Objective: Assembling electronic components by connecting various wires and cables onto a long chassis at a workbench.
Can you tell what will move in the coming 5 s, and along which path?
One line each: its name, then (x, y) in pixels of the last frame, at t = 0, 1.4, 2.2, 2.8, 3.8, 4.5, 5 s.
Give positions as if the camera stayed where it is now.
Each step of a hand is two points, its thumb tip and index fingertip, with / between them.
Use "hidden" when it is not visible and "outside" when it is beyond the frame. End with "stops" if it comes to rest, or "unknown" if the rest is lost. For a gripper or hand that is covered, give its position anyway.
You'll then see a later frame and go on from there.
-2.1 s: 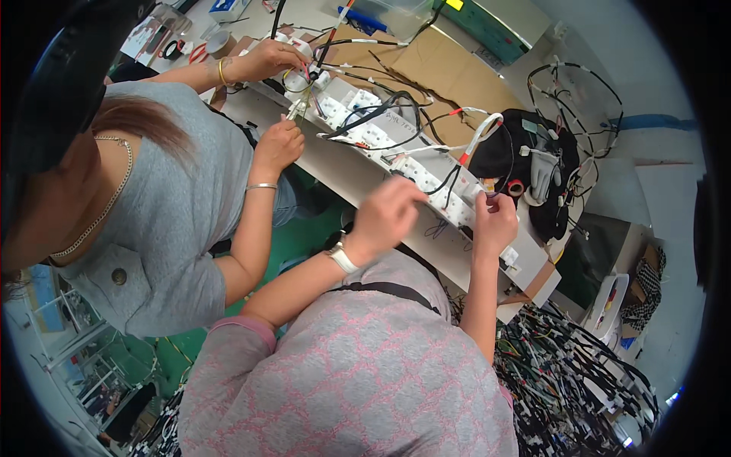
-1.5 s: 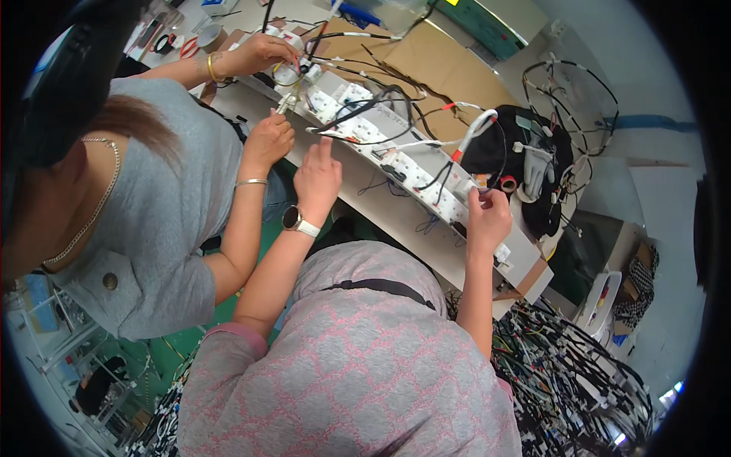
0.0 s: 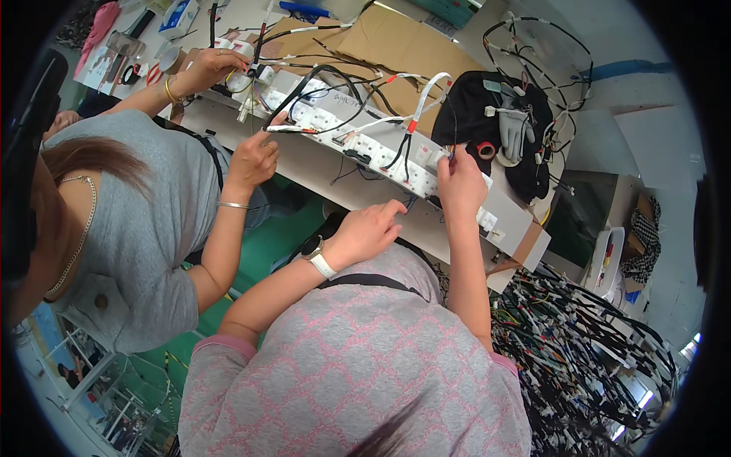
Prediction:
black and white wire harness: (363, 89) (356, 86) (359, 92) (358, 96) (320, 90) (327, 72) (298, 101)
left hand: (397, 229)/(399, 213) (401, 230)/(409, 226) (264, 154)/(245, 147) (268, 128)/(274, 109) (275, 118)/(276, 108) (258, 88)/(265, 91) (263, 86)/(264, 80)
right hand: (447, 158)/(453, 162) (447, 160)/(453, 155) (451, 161)/(455, 156) (449, 158)/(452, 153) (311, 86)/(318, 81) (289, 94)/(294, 96) (297, 73)/(294, 72)

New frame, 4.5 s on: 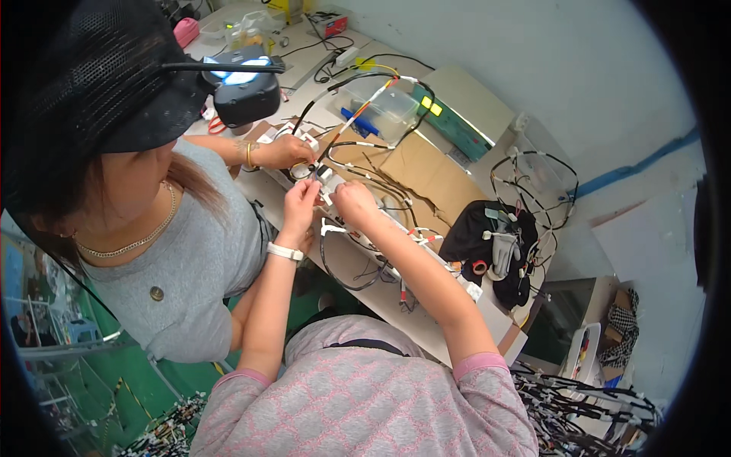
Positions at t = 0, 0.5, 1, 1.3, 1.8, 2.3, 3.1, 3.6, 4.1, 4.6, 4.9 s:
black and white wire harness: (371, 189) (349, 207) (383, 213) (415, 213) (400, 208) (402, 207) (396, 210) (395, 204) (395, 209) (387, 206) (387, 207)
red tape roll: (479, 267) (479, 267) (479, 267) (479, 267) (476, 262) (442, 236) (449, 262) (457, 257) (465, 235) (441, 262) (440, 268)
left hand: (317, 185)/(321, 190) (325, 187)/(325, 182) (368, 236)/(365, 234) (398, 217)/(401, 226) (423, 244)/(425, 248) (424, 252)/(423, 261) (429, 249)/(426, 256) (443, 249)/(439, 256) (440, 242)/(443, 245) (424, 270)/(412, 278) (419, 275)/(402, 279)
right hand: (337, 198)/(339, 200) (356, 186)/(351, 183) (412, 230)/(407, 219) (482, 252)/(484, 250) (469, 267)/(480, 258) (437, 248)/(435, 224) (432, 271)/(442, 248) (441, 266)/(449, 232) (453, 245)/(460, 221) (432, 274)/(436, 246) (433, 274)/(443, 254)

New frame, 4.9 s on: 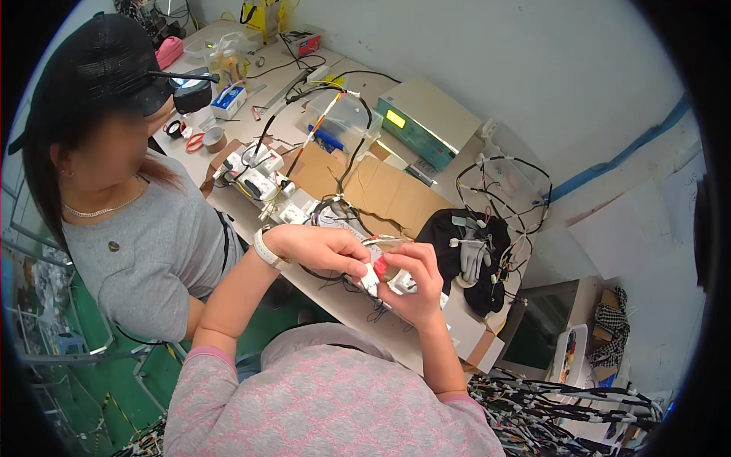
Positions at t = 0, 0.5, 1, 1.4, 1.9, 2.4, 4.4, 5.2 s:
black and white wire harness: (333, 211) (338, 212) (338, 211) (341, 211) (339, 211) (342, 216) (326, 211) (313, 187)
red tape roll: (383, 267) (393, 267) (402, 263) (400, 273) (399, 265) (417, 275) (443, 232) (442, 237)
left hand: (365, 276)/(351, 281) (383, 258)/(382, 264) (389, 245)/(385, 262) (394, 249)/(399, 261) (391, 250)/(384, 246) (396, 269)/(395, 263) (270, 225)/(262, 239) (235, 222)/(249, 220)
right hand: (385, 277)/(390, 255) (381, 274)/(394, 251) (386, 268)/(387, 241) (381, 273)/(393, 244) (385, 277)/(405, 241) (405, 284)/(413, 263) (435, 234)/(445, 220) (390, 271)/(412, 251)

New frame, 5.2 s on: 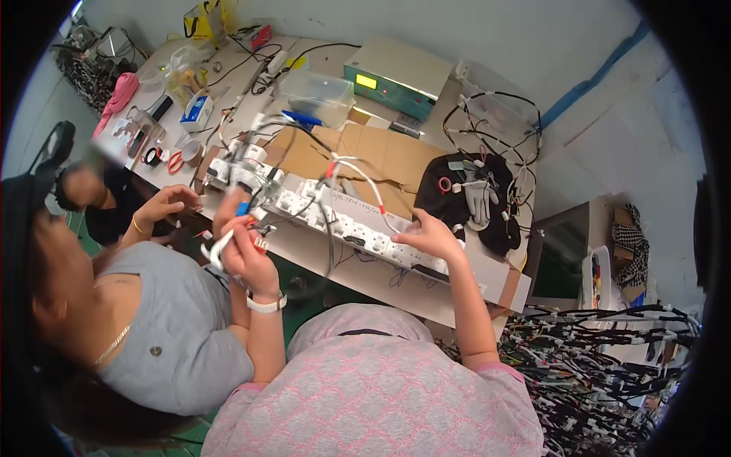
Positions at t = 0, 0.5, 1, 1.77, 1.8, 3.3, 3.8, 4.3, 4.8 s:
black and white wire harness: (303, 171) (259, 177) (93, 133) hidden hidden hidden hidden hidden hidden
left hand: (233, 226)/(245, 221) (240, 272)/(236, 258) (263, 174)/(256, 164) (308, 293)/(294, 284) (316, 303)/(303, 294) outside unknown
right hand: (400, 233)/(417, 208) (339, 296)/(331, 277) (339, 315)/(343, 287) (443, 311)/(444, 305) (447, 315)/(448, 308) (267, 380)/(249, 377) (259, 366)/(243, 361) (265, 385)/(247, 375) (258, 395)/(248, 379)

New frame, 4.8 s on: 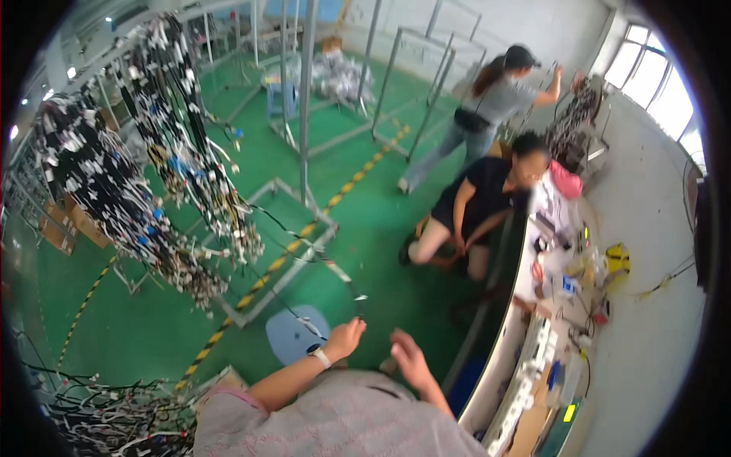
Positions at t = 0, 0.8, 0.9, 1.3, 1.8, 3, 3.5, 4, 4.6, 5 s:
black and white wire harness: (340, 278) (447, 347) (456, 356) (489, 344) (506, 355) (509, 368) (506, 371) (500, 363) (478, 355) (477, 354)
left hand: (362, 321)/(359, 321) (439, 328)/(439, 305) (458, 327)/(459, 318) (515, 344)/(513, 350) (524, 370)/(530, 367) (517, 378)/(511, 371) (514, 381)/(508, 374) (501, 347)/(504, 350) (494, 379)/(517, 378) (501, 383)/(518, 379)
right hand: (392, 349)/(397, 334) (468, 376)/(457, 366) (481, 390)/(470, 375) (499, 373)/(514, 366) (505, 376)/(513, 371) (516, 386)/(523, 387) (507, 389)/(513, 391) (493, 380)/(484, 381) (470, 378)/(461, 377) (469, 378)/(460, 378)

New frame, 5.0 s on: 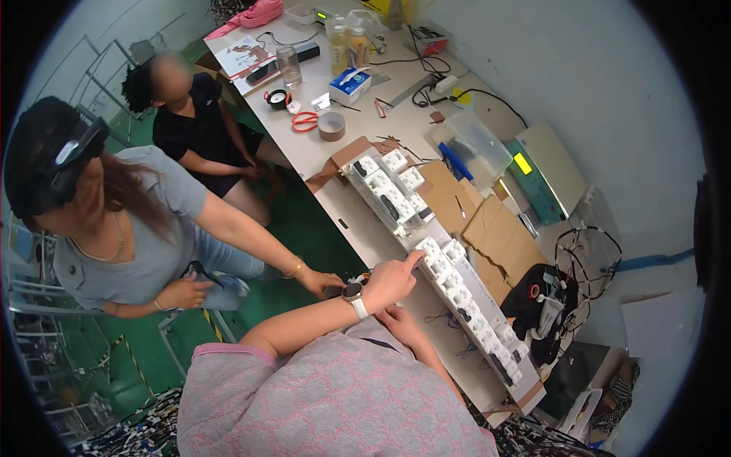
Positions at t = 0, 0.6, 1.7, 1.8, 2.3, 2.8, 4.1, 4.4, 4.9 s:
black and white wire harness: (356, 281) (397, 262) (500, 225) (498, 226) (442, 237) (465, 246) (489, 240) stops
left hand: (408, 278)/(420, 251) (392, 318)/(388, 306) (467, 336)/(462, 317) (472, 339)/(463, 321) (412, 290)/(409, 284) (442, 295)/(436, 288) (395, 320)/(394, 326) (401, 316)/(391, 334) (401, 325)/(387, 338)
right hand: (376, 311)/(374, 313) (449, 282)/(440, 300) (477, 303)/(463, 295) (474, 304)/(460, 296) (438, 319)/(439, 300) (480, 331)/(479, 347) (450, 303)/(460, 301) (451, 300)/(468, 292) (398, 327)/(394, 315)

